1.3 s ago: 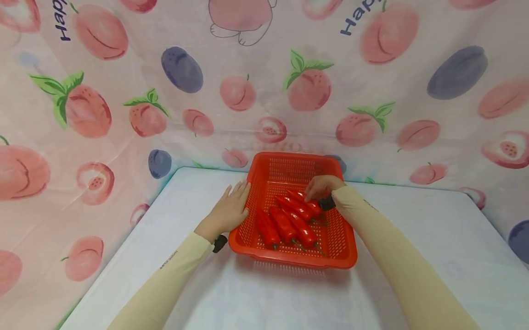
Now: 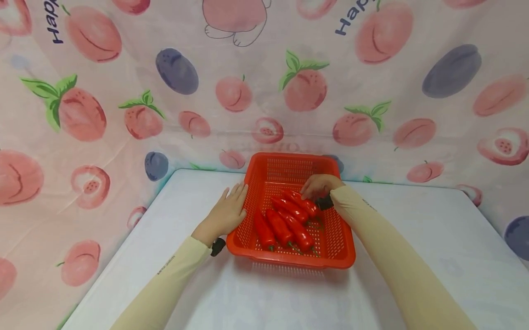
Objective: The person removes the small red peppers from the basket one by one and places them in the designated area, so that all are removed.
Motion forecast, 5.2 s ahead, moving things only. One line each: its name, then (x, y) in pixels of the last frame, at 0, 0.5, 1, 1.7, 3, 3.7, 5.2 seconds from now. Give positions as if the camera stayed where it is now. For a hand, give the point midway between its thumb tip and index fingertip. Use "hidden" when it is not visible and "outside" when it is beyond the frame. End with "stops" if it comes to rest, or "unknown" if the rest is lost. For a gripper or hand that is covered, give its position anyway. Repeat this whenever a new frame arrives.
small red pepper: (303, 204) (300, 197) (298, 190) (298, 172) (331, 156) (362, 168) (372, 231)
right hand: (302, 199) (302, 192) (300, 183) (305, 168) (334, 153) (368, 163) (376, 227)

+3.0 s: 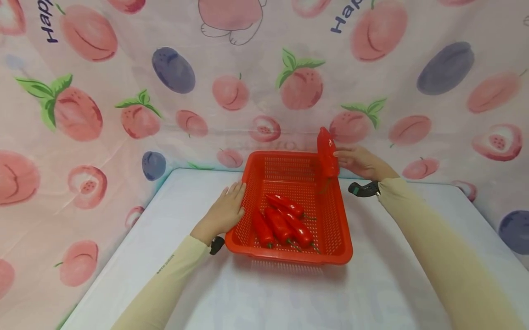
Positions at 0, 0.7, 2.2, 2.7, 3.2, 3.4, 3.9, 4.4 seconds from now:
small red pepper: (327, 154) (358, 165) (369, 228) (363, 228) (363, 229) stops
right hand: (331, 150) (364, 160) (373, 224) (371, 227) (370, 226) (368, 226) (367, 226) (371, 221)

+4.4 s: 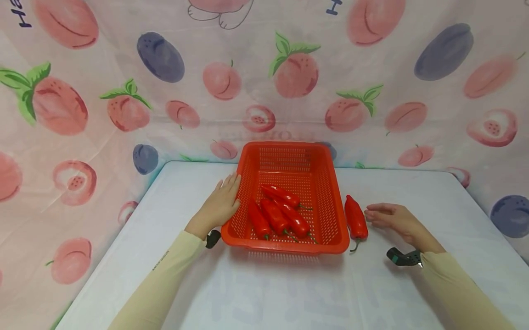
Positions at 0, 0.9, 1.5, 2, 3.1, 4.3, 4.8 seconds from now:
right hand: (367, 211) (369, 195) (345, 180) (310, 171) (279, 185) (284, 196) (283, 190)

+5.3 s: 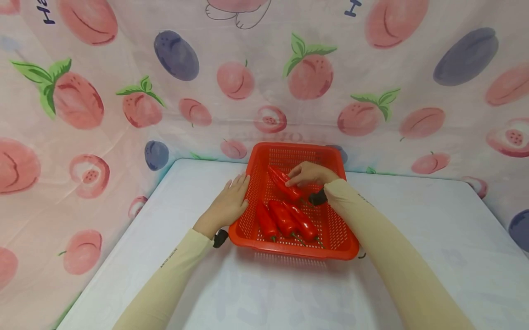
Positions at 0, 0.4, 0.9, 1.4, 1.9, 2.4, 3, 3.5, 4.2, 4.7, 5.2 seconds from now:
small red pepper: (285, 184) (284, 177) (285, 162) (295, 152) (316, 154) (350, 165) (372, 181) (389, 195) (395, 211) (396, 216) (392, 220)
right hand: (289, 182) (288, 175) (290, 162) (299, 154) (318, 157) (350, 167) (373, 184) (391, 196) (398, 211) (399, 216) (396, 218)

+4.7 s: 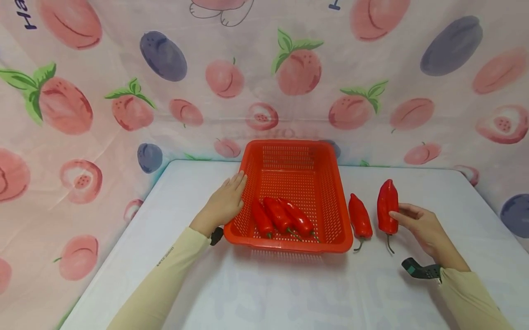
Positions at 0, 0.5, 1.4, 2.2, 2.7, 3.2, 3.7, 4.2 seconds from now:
small red pepper: (388, 208) (385, 211) (380, 216) (379, 217) (372, 213) stops
right hand: (392, 208) (390, 210) (388, 216) (392, 214) (402, 206) (389, 191) (354, 179) (318, 179)

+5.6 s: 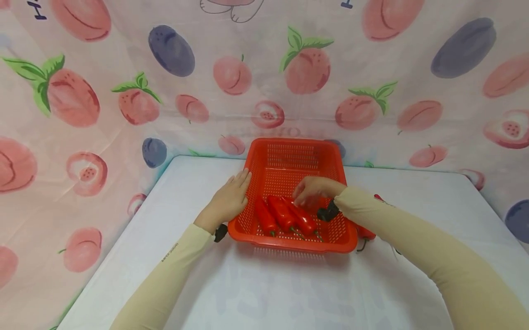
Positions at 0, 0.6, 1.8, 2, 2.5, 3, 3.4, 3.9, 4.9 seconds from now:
small red pepper: (302, 218) (302, 218) (299, 212) (299, 212) (296, 207) (293, 199) (286, 187) (284, 176) (309, 152)
right hand: (295, 202) (298, 210) (299, 211) (301, 211) (299, 207) (297, 199) (291, 186) (289, 178) (316, 157)

